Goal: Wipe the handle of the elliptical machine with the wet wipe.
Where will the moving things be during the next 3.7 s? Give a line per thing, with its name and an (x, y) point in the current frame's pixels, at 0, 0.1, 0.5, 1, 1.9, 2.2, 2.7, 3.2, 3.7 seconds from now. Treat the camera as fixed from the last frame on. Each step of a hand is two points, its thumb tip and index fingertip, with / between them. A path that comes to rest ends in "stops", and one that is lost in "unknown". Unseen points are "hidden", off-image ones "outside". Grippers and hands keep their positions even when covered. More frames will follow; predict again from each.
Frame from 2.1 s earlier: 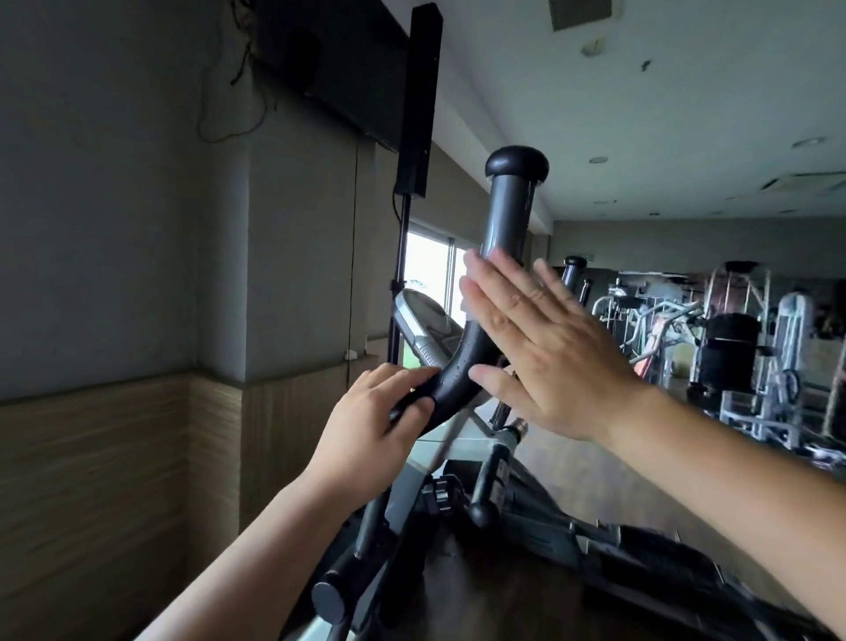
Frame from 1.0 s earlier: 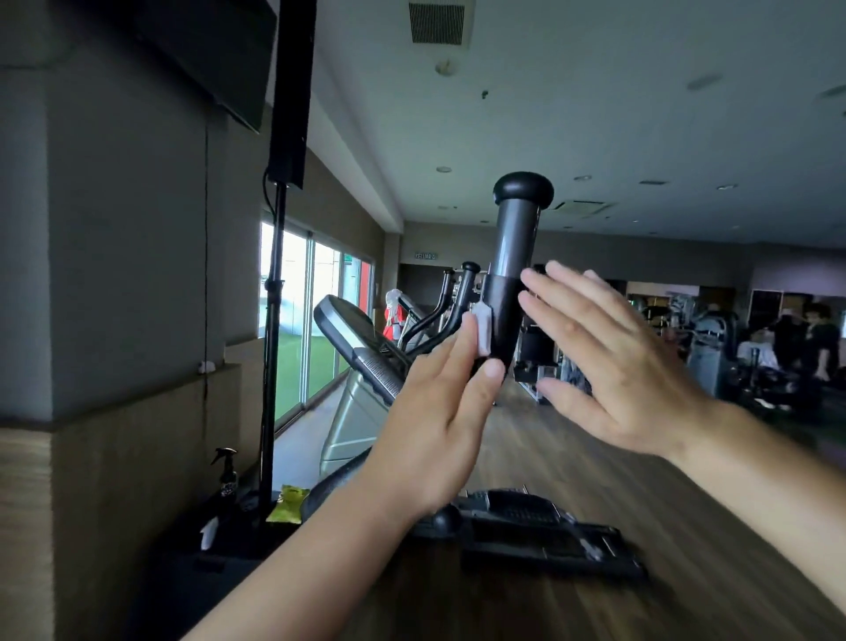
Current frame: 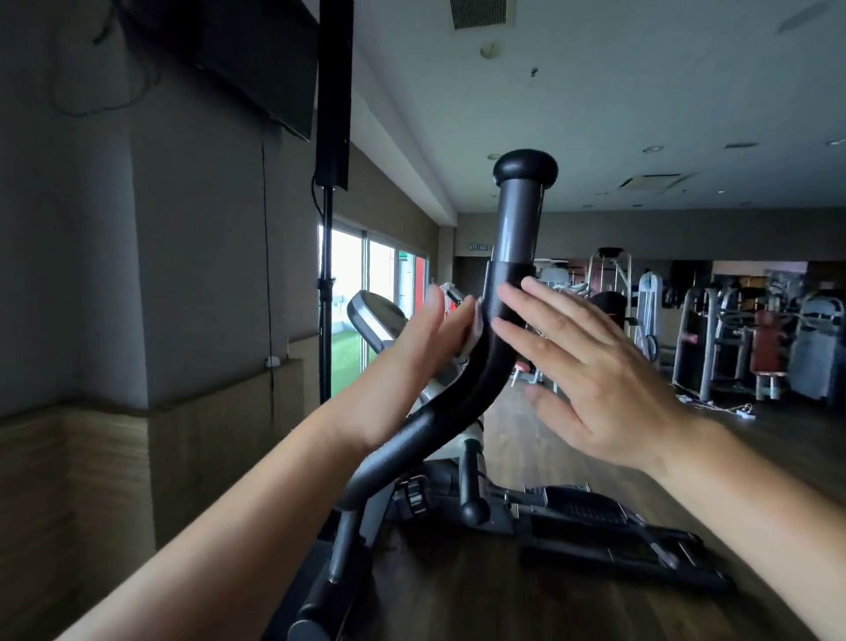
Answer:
white wet wipe: (478, 363) (479, 368) (480, 386) (458, 365) (407, 409) (404, 417) (383, 448) (336, 471) (381, 449)
right hand: (525, 374)/(502, 312) (525, 371)/(505, 307) (533, 371)/(503, 313) (527, 369)/(501, 312) (508, 393)/(475, 348) (507, 390)/(478, 347) (509, 401)/(482, 355) (482, 418)/(454, 374) (468, 438)/(443, 398)

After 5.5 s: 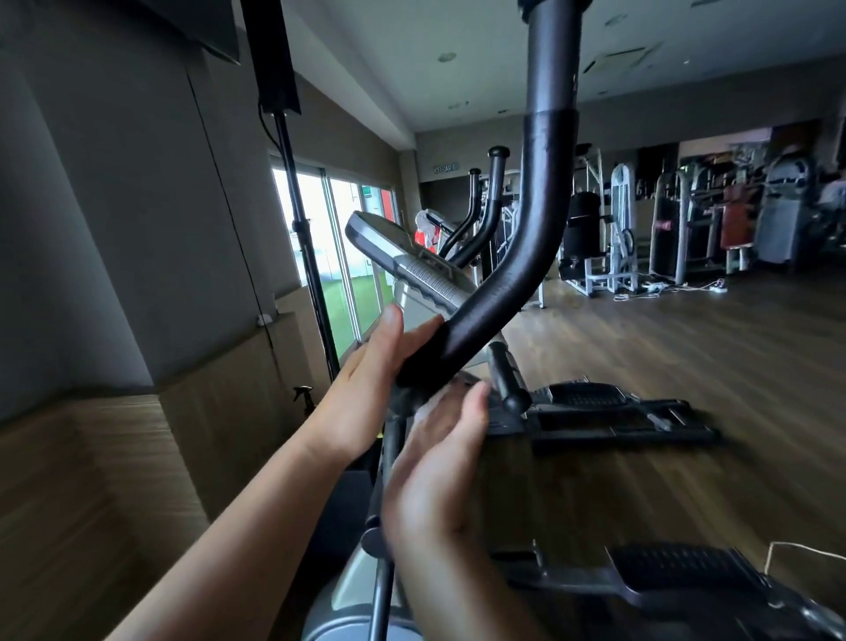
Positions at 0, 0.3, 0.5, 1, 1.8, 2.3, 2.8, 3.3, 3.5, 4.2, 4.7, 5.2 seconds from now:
white wet wipe: hidden (505, 331) (526, 309) (573, 188) (582, 322) (531, 344) (519, 342) (528, 378) (524, 380) (530, 350) (507, 311) (499, 315)
left hand: (404, 306)/(443, 324) (450, 331)/(447, 304) (477, 318)/(473, 274) (487, 314)/(487, 261) (568, 394)/(551, 366) (530, 358)/(514, 355) (518, 347)/(510, 358) (516, 352)/(512, 357) (515, 355)/(512, 357) (535, 319)/(517, 323) (501, 324)/(496, 311) (524, 314)/(497, 325)

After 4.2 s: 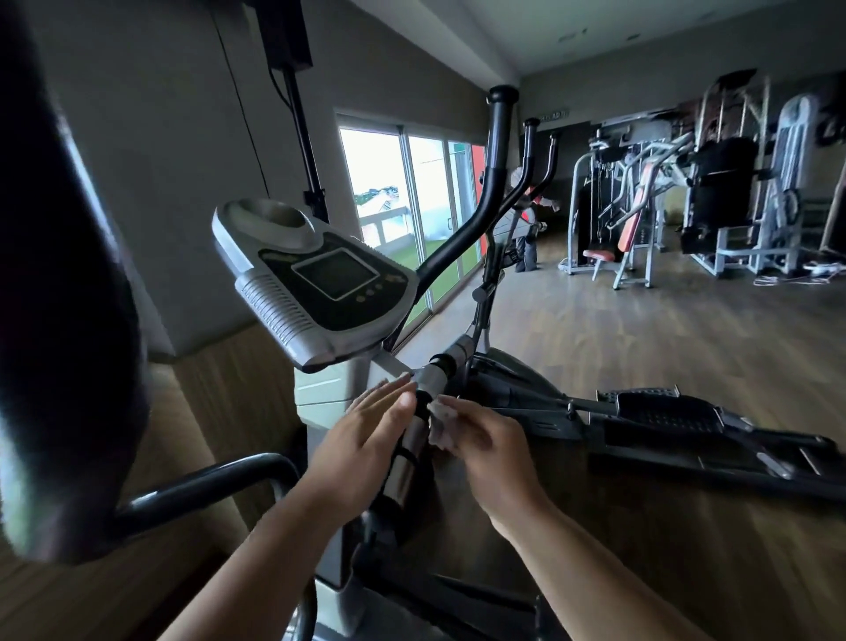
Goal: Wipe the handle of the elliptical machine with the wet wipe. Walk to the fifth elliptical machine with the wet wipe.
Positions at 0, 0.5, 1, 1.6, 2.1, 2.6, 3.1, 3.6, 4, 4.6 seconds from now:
white wet wipe: (442, 420) (471, 335) (461, 338) (462, 353) (540, 377) (640, 408) outside hidden hidden hidden
left hand: (413, 391)/(423, 378) (434, 362)/(442, 339) (468, 352)/(449, 356) (450, 338)/(446, 357) (451, 361)/(441, 348) (595, 428)/(571, 386) outside unknown
right hand: (442, 414)/(428, 408) (479, 329)/(467, 324) (466, 369)/(445, 338) (448, 371)/(463, 351) (467, 358)/(448, 339) (636, 396)/(630, 396) outside unknown

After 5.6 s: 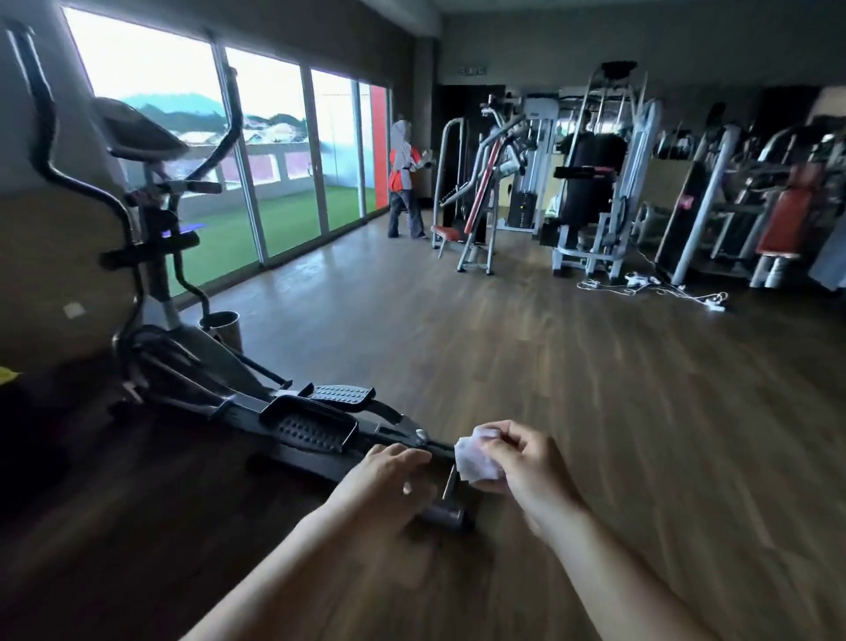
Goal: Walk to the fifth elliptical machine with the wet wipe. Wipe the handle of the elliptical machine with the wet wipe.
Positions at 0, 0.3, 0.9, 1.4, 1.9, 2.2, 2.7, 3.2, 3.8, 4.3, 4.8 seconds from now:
white wet wipe: (476, 457) (386, 369) (249, 297) (159, 268) (141, 229) (156, 186) (146, 175) (143, 184) (151, 186) (159, 185) (187, 183)
left hand: (436, 486)/(432, 451) (357, 390)/(351, 371) (233, 319)/(224, 310) (144, 279)/(141, 272) (125, 229)/(124, 223) (122, 182)/(124, 180) (115, 176)/(138, 186) (113, 177)/(138, 187) (117, 179)/(139, 188) (143, 169)/(154, 171) (186, 181)/(185, 184)
right hand: (480, 444)/(472, 443) (387, 356)/(382, 358) (246, 286)/(243, 289) (161, 259)/(155, 261) (146, 221)/(139, 222) (154, 180)/(155, 179) (133, 191)/(149, 178) (135, 194)/(150, 183) (142, 187)/(149, 188) (159, 186)/(162, 185) (214, 184)/(214, 178)

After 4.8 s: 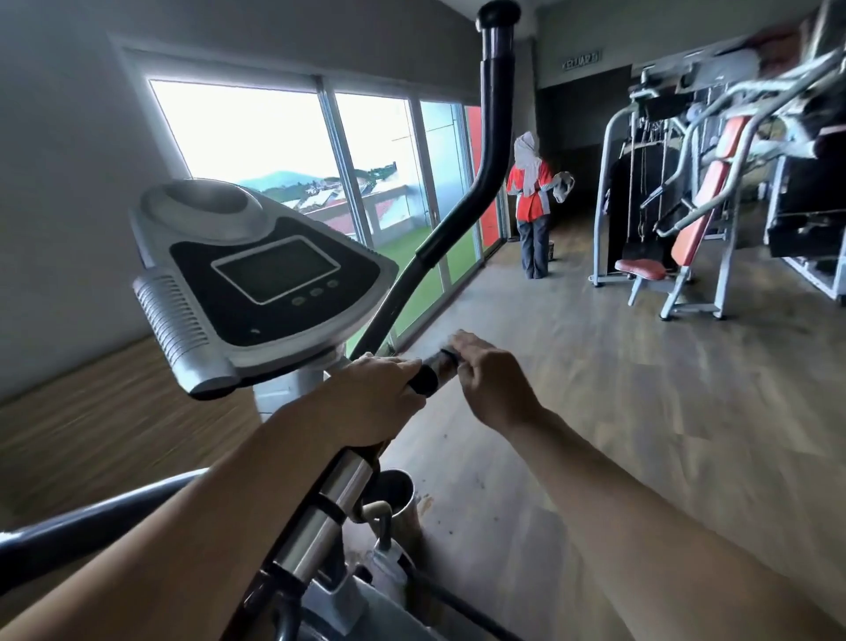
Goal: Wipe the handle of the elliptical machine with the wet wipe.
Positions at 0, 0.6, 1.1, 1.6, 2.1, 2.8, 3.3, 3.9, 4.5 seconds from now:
white wet wipe: (420, 400) (461, 344) (438, 380) (475, 381) (512, 382) hidden hidden hidden hidden
left hand: (414, 390)/(409, 395) (418, 383)/(412, 391) (418, 381)/(414, 390) (414, 385)/(413, 394) (495, 434)/(486, 375) outside unknown
right hand: (464, 360)/(455, 335) (473, 391)/(470, 336) (426, 420)/(448, 363) (449, 370)/(440, 345) (507, 371)/(514, 351) unknown

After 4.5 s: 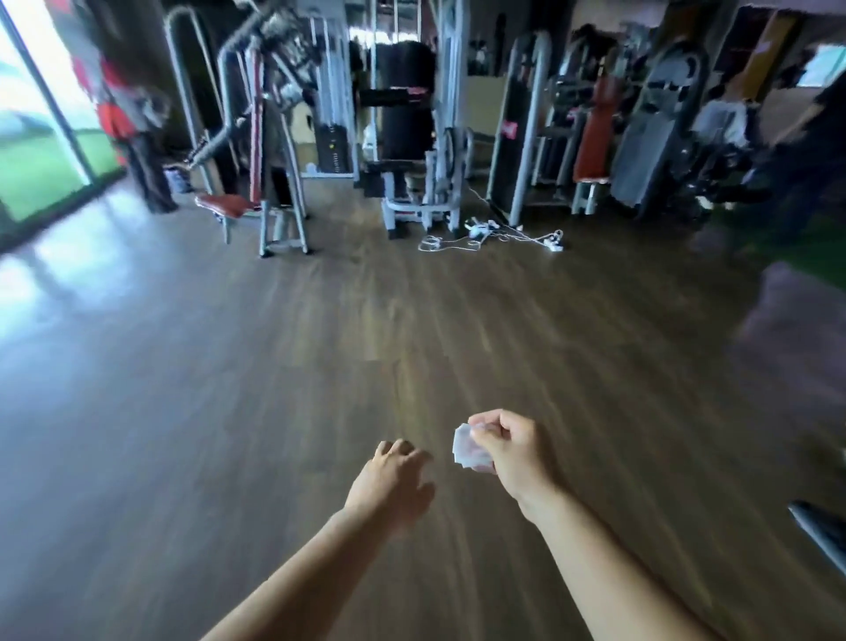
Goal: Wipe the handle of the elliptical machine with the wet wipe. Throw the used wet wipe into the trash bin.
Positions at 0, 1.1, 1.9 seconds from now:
white wet wipe: (472, 447) (45, 267) outside
left hand: (431, 480)/(436, 450) (41, 308)/(29, 309) outside
right hand: (480, 435)/(470, 431) (26, 260)/(36, 267) outside

